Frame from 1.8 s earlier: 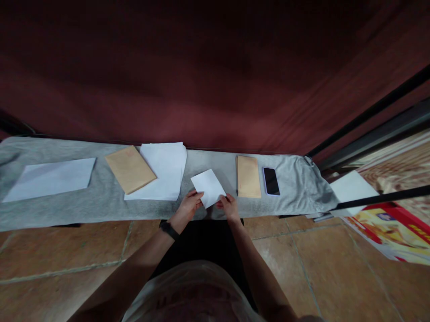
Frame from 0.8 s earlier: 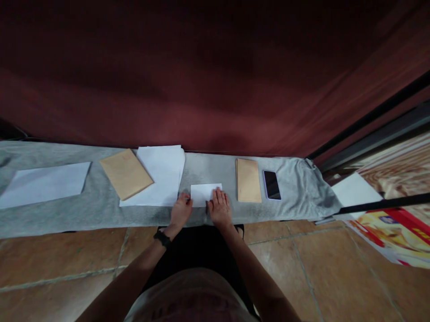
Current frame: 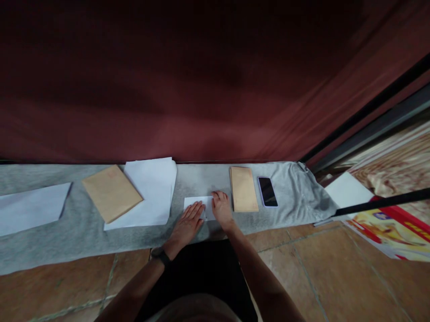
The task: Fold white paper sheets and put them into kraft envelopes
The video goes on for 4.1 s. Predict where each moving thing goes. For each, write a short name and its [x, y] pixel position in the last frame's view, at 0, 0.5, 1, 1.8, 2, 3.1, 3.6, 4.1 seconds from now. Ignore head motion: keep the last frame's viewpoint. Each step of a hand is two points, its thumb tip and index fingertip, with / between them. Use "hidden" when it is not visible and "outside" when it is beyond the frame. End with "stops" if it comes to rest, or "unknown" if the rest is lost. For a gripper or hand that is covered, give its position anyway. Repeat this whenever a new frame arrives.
left hand: [202, 220]/[205, 207] [204, 217]/[208, 203] [199, 221]/[196, 204] [194, 222]/[190, 205] [192, 223]/[188, 207] [212, 217]/[217, 206] [215, 206]/[218, 194] [201, 220]/[202, 205]
right hand: [214, 200]/[210, 194] [203, 211]/[205, 199] [210, 215]/[215, 201] [207, 218]/[212, 204] [208, 219]/[214, 204] [213, 225]/[213, 212] [215, 226]/[213, 215] [213, 223]/[211, 213]

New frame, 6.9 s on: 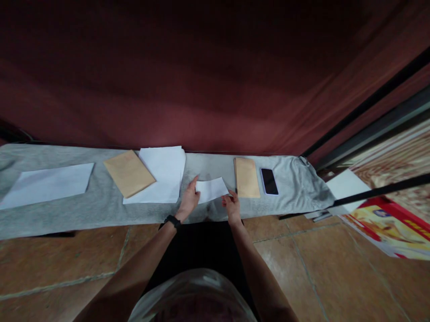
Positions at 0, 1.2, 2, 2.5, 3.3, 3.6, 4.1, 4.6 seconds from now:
left hand: [197, 193]/[197, 177] [206, 207]/[200, 191] [214, 207]/[217, 194] [207, 198]/[207, 185] [207, 199]/[210, 186] [207, 197]/[203, 184] [203, 201]/[199, 188] [207, 209]/[209, 196]
right hand: [226, 194]/[226, 192] [217, 206]/[222, 193] [210, 194]/[210, 185] [211, 194]/[216, 184] [206, 192]/[208, 184] [212, 192]/[218, 182] [215, 194]/[223, 184] [209, 204]/[213, 192]

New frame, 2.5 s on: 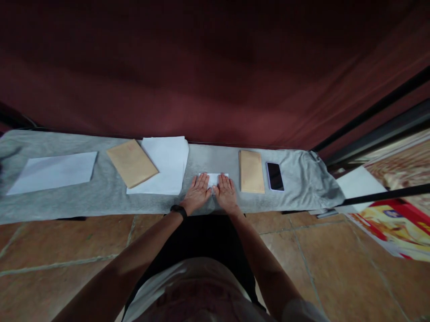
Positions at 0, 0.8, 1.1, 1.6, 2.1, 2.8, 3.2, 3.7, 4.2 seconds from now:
left hand: [210, 191]/[209, 178] [209, 191]/[213, 179] [210, 190]/[206, 177] [206, 193]/[201, 181] [209, 202]/[211, 189] [208, 204]/[203, 189] [213, 193]/[217, 181] [210, 191]/[204, 178] [211, 201]/[211, 188]
right hand: [214, 187]/[219, 177] [209, 185]/[211, 177] [214, 185]/[221, 175] [218, 188]/[226, 178] [211, 197]/[216, 185] [220, 198]/[227, 186] [213, 188]/[214, 179] [216, 186]/[223, 176] [219, 188]/[221, 178]

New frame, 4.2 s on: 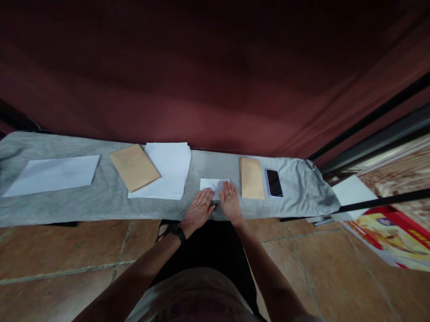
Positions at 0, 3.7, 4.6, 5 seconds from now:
kraft envelope: [135, 167] [193, 202] [200, 212] [204, 216]
left hand: [213, 206]/[213, 193] [211, 227]/[210, 216] [207, 226]/[214, 200] [211, 229]/[216, 203]

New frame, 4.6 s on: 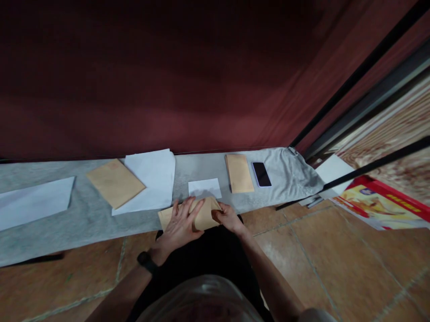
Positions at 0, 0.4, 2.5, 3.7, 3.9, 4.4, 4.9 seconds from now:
folded white paper sheet: [204, 188] [204, 188] [204, 188] [204, 189] [213, 181] [206, 199] [207, 200]
kraft envelope: [190, 216] [194, 220] [179, 231] [162, 211] [163, 210] [162, 213] [167, 211]
left hand: [199, 229]/[202, 201] [205, 231]/[204, 204] [181, 241]/[191, 219] [171, 221]/[158, 198] [172, 221]/[156, 197] [172, 221]/[163, 198] [176, 219]/[170, 197]
right hand: [213, 213]/[210, 212] [225, 210]/[220, 211] [211, 219]/[206, 220] [215, 188]/[219, 188] [225, 188]/[226, 187] [221, 195]/[214, 195] [219, 197]/[218, 204]

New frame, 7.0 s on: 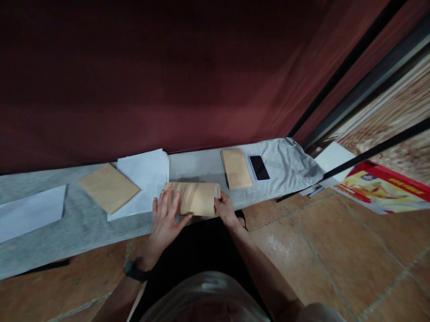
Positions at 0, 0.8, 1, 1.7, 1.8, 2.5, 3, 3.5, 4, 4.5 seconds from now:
kraft envelope: [192, 199] [197, 180] [196, 182] stops
left hand: [189, 214]/[178, 195] [194, 190]/[193, 185] [189, 191]/[189, 182] [207, 175]/[207, 165] [207, 177]/[208, 168] [205, 204]/[209, 191] [200, 211]/[207, 202] stops
right hand: [209, 196]/[209, 198] [215, 196]/[215, 195] [213, 197]/[210, 191] [208, 198]/[203, 192] [208, 198]/[203, 192] [212, 195]/[206, 190] [199, 178]/[198, 168] [200, 185]/[198, 174] unknown

